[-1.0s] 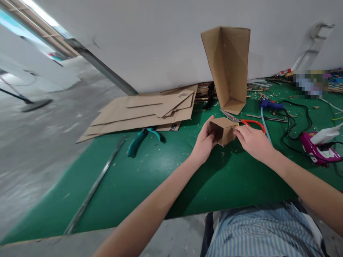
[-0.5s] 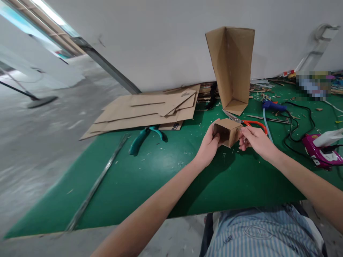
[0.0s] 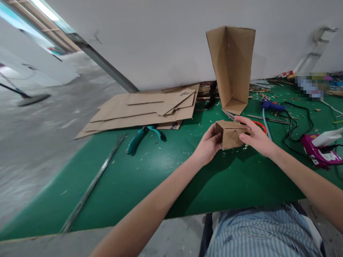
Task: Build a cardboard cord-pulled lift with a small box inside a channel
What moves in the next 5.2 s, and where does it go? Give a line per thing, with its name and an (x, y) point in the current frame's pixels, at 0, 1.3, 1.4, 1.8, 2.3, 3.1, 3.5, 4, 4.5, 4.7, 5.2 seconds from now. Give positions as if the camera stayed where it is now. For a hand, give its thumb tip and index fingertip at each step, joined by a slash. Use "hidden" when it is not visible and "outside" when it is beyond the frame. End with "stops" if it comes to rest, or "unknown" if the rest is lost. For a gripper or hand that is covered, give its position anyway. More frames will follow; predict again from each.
small cardboard box: (230, 134) (231, 139) (231, 139) (231, 139) (233, 137) (227, 142) (225, 145) (229, 143) (230, 144) (229, 142) (230, 148)
left hand: (224, 134)/(224, 122) (229, 134)/(228, 127) (229, 134)/(228, 127) (228, 133)/(229, 125) (227, 132)/(227, 123) (218, 127)/(226, 126) (219, 133)/(225, 136) (222, 135)/(225, 125) (226, 137)/(228, 129) (224, 140)/(226, 128) (227, 149)/(232, 133)
right hand: (237, 135)/(233, 120) (235, 137)/(227, 131) (235, 137)/(227, 132) (234, 136)/(228, 131) (238, 129)/(232, 123) (229, 146)/(223, 128) (228, 151)/(220, 135) (233, 139)/(232, 129) (238, 143)/(236, 135) (233, 144)/(231, 131) (234, 146)/(235, 152)

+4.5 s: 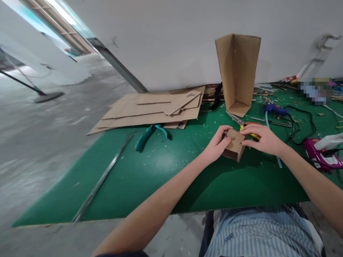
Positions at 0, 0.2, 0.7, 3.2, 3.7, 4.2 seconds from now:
small cardboard box: (234, 144) (232, 142) (234, 147) (187, 109) (203, 94) hidden
tall cardboard channel: (238, 74) (238, 74) (238, 74) (238, 74) (238, 74) (257, 84)
scissors with red and yellow handles: (245, 126) (245, 126) (245, 126) (236, 116) (197, 152) (200, 142)
left hand: (230, 137)/(232, 130) (228, 140)/(230, 129) (230, 149)/(236, 134) (163, 101)/(186, 102) (171, 76)/(194, 80) unknown
right hand: (241, 144)/(239, 136) (237, 144)/(234, 131) (238, 145)/(239, 151) (231, 122)/(233, 111) (201, 174)/(199, 150) (244, 91)/(246, 81)

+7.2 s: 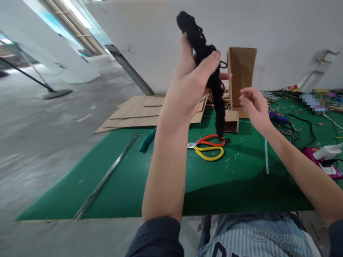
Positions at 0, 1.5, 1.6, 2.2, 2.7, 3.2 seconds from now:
bundle of black cord: (206, 61) (230, 92) (235, 92) (236, 97) stops
left hand: (219, 51)/(210, 39) (229, 75)/(231, 57) (245, 89)/(240, 61) (242, 93)/(244, 75) (232, 76)/(239, 80) (227, 98)/(227, 95)
right hand: (244, 98)/(240, 93) (240, 88)/(239, 86) (242, 86)/(242, 84) (246, 86)/(243, 78) (229, 104)/(231, 81) (257, 95)/(255, 96)

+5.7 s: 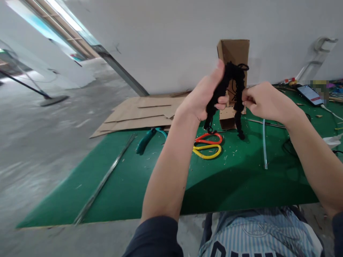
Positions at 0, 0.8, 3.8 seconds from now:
bundle of black cord: (229, 82) (226, 78) (223, 73)
left hand: (233, 69)/(230, 86) (225, 81)/(225, 76) (220, 83)/(211, 66)
right hand: (244, 105)/(244, 109) (260, 102)/(263, 109) unknown

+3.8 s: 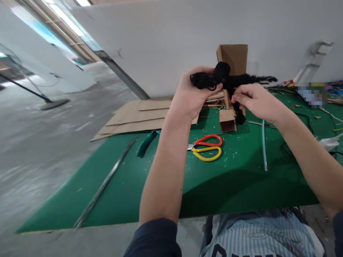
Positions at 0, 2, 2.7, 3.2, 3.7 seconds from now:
bundle of black cord: (222, 77) (208, 75) (218, 77) (208, 75) (180, 63)
left hand: (219, 87)/(210, 70) (200, 72)/(197, 67) (218, 77)/(211, 76) (216, 76)/(206, 70) (188, 72)/(166, 62)

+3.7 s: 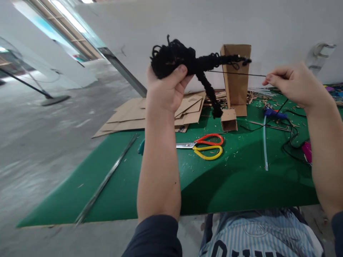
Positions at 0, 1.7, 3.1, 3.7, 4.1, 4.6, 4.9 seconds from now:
bundle of black cord: (185, 61) (124, 74) (198, 74) (228, 95) (217, 81) (239, 103) (238, 101)
left hand: (193, 70)/(171, 60) (118, 71)/(98, 65) (180, 61)/(171, 45) (230, 111)/(225, 107) (218, 89)/(215, 82) (244, 108)/(239, 107) (243, 107)/(239, 103)

